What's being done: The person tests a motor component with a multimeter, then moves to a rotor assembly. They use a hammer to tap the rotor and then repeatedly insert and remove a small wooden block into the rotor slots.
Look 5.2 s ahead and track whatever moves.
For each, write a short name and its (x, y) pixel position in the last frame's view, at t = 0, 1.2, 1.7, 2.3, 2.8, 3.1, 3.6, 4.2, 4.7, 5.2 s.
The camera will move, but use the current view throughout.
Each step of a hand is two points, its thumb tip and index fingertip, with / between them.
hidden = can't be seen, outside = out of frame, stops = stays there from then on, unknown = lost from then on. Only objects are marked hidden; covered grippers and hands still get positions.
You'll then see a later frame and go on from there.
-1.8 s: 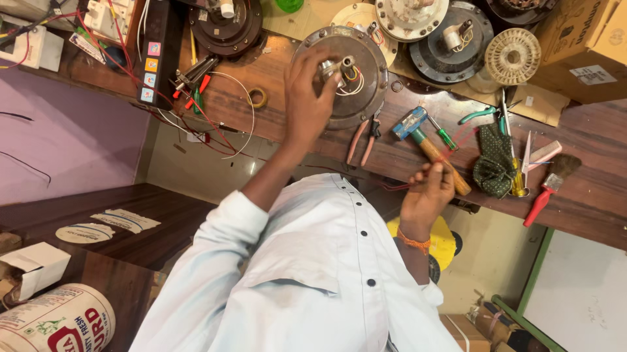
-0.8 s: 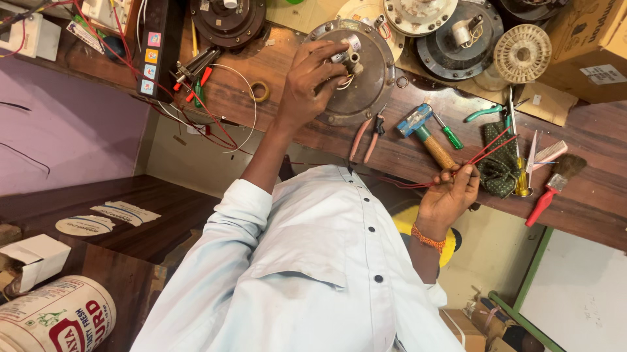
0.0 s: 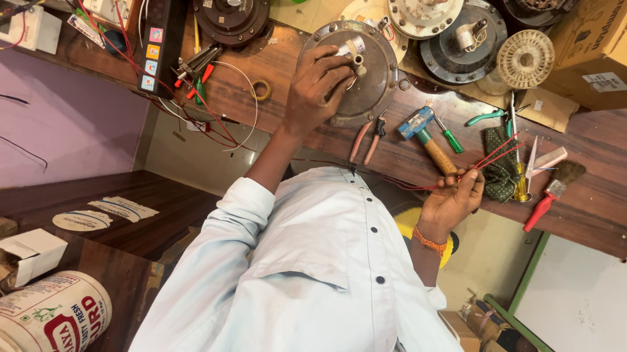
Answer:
red test lead: (480, 163) (480, 163) (481, 172) (479, 172) (478, 176) (479, 177) (466, 169) (450, 163) (409, 144) (334, 105)
red test lead: (485, 165) (485, 165) (486, 176) (484, 174) (483, 178) (483, 180) (470, 171) (454, 165) (415, 145) (401, 133)
left hand: (351, 78)/(350, 71) (352, 75)/(350, 68) (352, 79)/(351, 73) (354, 74)/(348, 72) (356, 80)/(352, 75) (359, 85)/(348, 72) (365, 67)/(349, 53) (358, 66)/(358, 51) (372, 128)/(379, 117) (329, 112)/(337, 111)
right hand: (476, 174)/(473, 173) (476, 174)/(472, 174) (477, 183)/(475, 181) (472, 183)/(470, 182) (470, 188)/(466, 187) (470, 189)/(465, 189) (461, 181)/(458, 181) (446, 174)/(443, 174) (409, 156)/(408, 155) (392, 141)/(391, 142)

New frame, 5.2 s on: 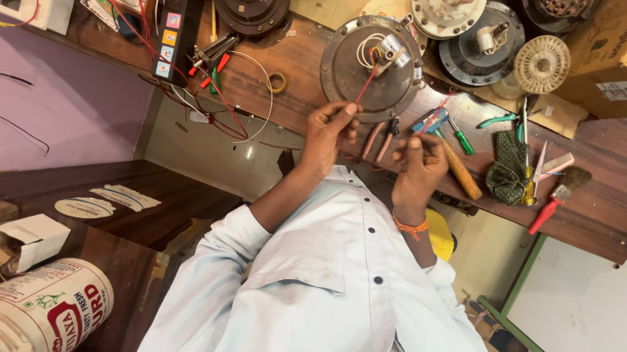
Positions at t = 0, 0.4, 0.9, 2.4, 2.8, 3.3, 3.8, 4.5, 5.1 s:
red test lead: (423, 131) (440, 131) (446, 136) (432, 133) (433, 134) (433, 136) (428, 134) (405, 102) (399, 111)
left hand: (353, 106)/(359, 106) (348, 103)/(346, 103) (344, 102)/(342, 107) (345, 100)/(340, 99) stops
right hand: (414, 139)/(413, 140) (432, 142)/(430, 141) (438, 143)/(438, 143) (423, 143)/(422, 146) (425, 144)/(424, 145) (425, 144)/(424, 145) (425, 141)/(430, 134) (407, 112)/(410, 103) (407, 121)/(410, 115)

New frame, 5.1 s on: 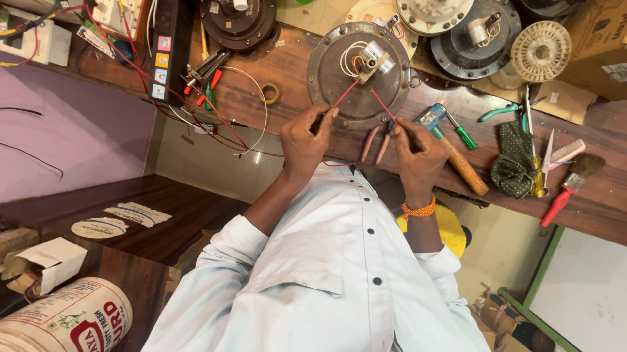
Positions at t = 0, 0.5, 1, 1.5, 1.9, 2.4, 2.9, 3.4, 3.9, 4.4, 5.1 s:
red test lead: (338, 102) (337, 103) (359, 123) (382, 124) (393, 137) (474, 168) (479, 169) (490, 190) (505, 211) (534, 200) (536, 169)
red test lead: (390, 115) (386, 113) (448, 114) (389, 124) (397, 140) (484, 171) (488, 173) (498, 195) (508, 215) (537, 202) (541, 175)
pink-handled pliers: (380, 138) (380, 138) (380, 138) (380, 138) (380, 138) (380, 138) (380, 138) (380, 138) (410, 146) (400, 91) (354, 29)
left hand: (334, 111)/(328, 106) (335, 112)/(331, 109) (354, 135)/(353, 130) (378, 142)/(387, 137) (375, 131)/(379, 120) (368, 72)/(372, 56) (367, 76)/(370, 56) (384, 148)/(410, 140) (409, 153)/(435, 137) (368, 33)/(410, 48) (331, 51)/outside
right hand: (398, 125)/(401, 119) (392, 122)/(394, 115) (446, 124)/(443, 120) (382, 145)/(380, 142) (401, 152)/(400, 151) (471, 180)/(469, 179) (476, 181)/(473, 181) (485, 202)/(483, 202) (496, 222)/(494, 220) (527, 203)/(525, 202) (530, 179)/(526, 181)

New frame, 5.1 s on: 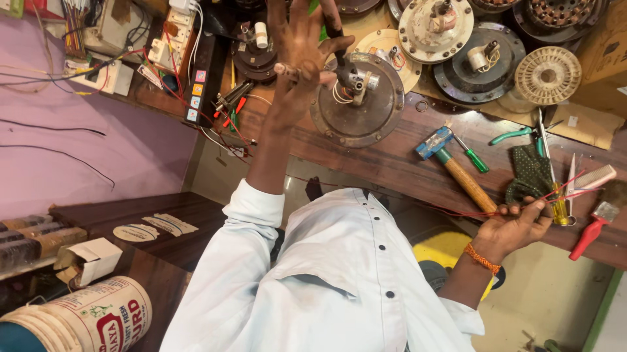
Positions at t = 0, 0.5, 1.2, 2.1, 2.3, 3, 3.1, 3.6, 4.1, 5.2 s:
brown fan motor with silver capacitor: (358, 99) (358, 99) (359, 99) (358, 100) (361, 103) (367, 112) (366, 111) (354, 115) (349, 121) (340, 124)
red test lead: (551, 193) (549, 194) (553, 196) (444, 162) (421, 161) (394, 144) (392, 146) (375, 149) (368, 155) (363, 148)
red test lead: (556, 199) (554, 200) (557, 202) (449, 162) (425, 160) (397, 141) (395, 144) (377, 148) (370, 154) (365, 147)
pink-handled pliers: (336, 57) (347, 61) (353, 62) (351, 63) (356, 55) (367, 51) (364, 51) (339, 56) (327, 67) (309, 75)
left hand: (308, 73)/outside (321, 76)/outside (344, 63)/outside (355, 56)/(346, 5) (356, 56)/outside (355, 55)/outside (353, 55)/outside (323, 62)/outside (307, 82)/outside (304, 84)/outside
right hand: (544, 204)/(540, 205) (543, 205)/(539, 205) (543, 207)/(540, 208) (450, 170)/(452, 172) (429, 170)/(433, 167) (403, 150)/(407, 148) (399, 151)/(405, 151) (383, 158)/(387, 153) (377, 164)/(382, 160) (371, 156)/(373, 145)

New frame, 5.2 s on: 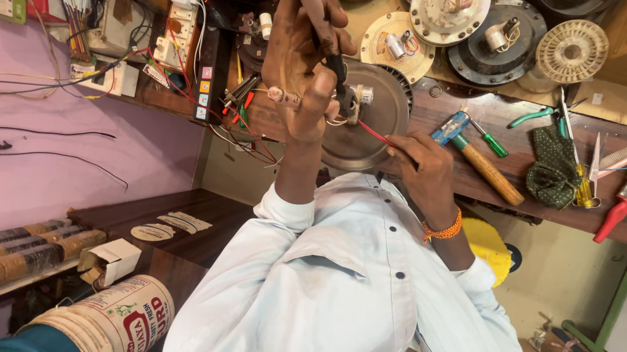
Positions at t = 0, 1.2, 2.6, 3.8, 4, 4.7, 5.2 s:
brown fan motor with silver capacitor: (357, 116) (355, 115) (362, 103) (366, 100) (365, 101) (374, 104) (372, 97)
red test lead: (382, 140) (375, 134) (381, 122) (385, 120) (385, 120) (404, 122) (465, 134)
red test lead: (384, 139) (377, 133) (383, 122) (388, 119) (388, 120) (406, 121) (468, 134)
pink-handled pliers: (331, 68) (336, 67) (355, 52) (361, 45) (363, 43) (365, 51) (374, 47)
left hand: (329, 79)/outside (338, 81)/outside (358, 64)/outside (361, 55)/outside (362, 56)/outside (362, 44)/outside (366, 46)/outside
right hand: (390, 148)/(392, 136) (387, 149)/(385, 132) (391, 135)/(392, 121) (396, 132)/(395, 117) (395, 131)/(397, 117) (415, 136)/(415, 123) (466, 147)/(475, 138)

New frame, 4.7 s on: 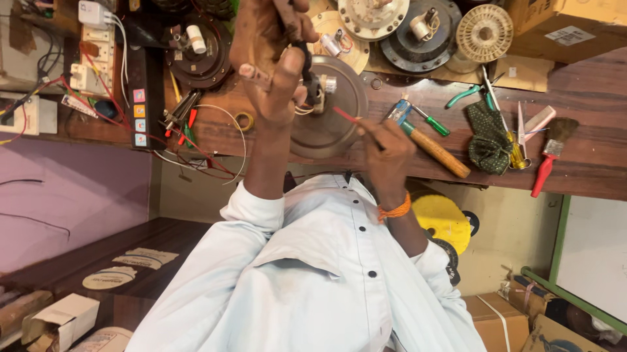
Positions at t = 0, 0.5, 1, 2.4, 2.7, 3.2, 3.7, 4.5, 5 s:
brown fan motor with silver capacitor: (319, 106) (323, 98) (319, 99) (336, 105) stops
red test lead: (351, 119) (409, 122) (431, 125) (461, 135) (471, 139) (470, 138) (469, 145) (478, 210) (411, 236)
red test lead: (353, 118) (411, 122) (433, 124) (464, 135) (474, 139) (473, 138) (472, 146) (479, 212) (413, 237)
pink-handled pliers: (297, 59) (295, 56) (301, 63) (325, 72) (313, 60) (241, 101) (261, 82) (268, 87) (268, 87)
left hand: (292, 52)/outside (297, 54)/outside (295, 68)/(291, 25) (303, 83)/(303, 13) (222, 57)/(265, 4) (201, 62)/(206, 69) (255, 56)/(214, 53) (127, 26)/(84, 20) (144, 25)/(109, 7)
right hand: (364, 132)/(362, 119) (412, 134)/(418, 125) (432, 132)/(435, 125) (460, 143)/(461, 139) (470, 147)/(470, 142) (467, 148)/(467, 141) (465, 156)/(466, 153) (470, 213)/(474, 210) (408, 242)/(408, 240)

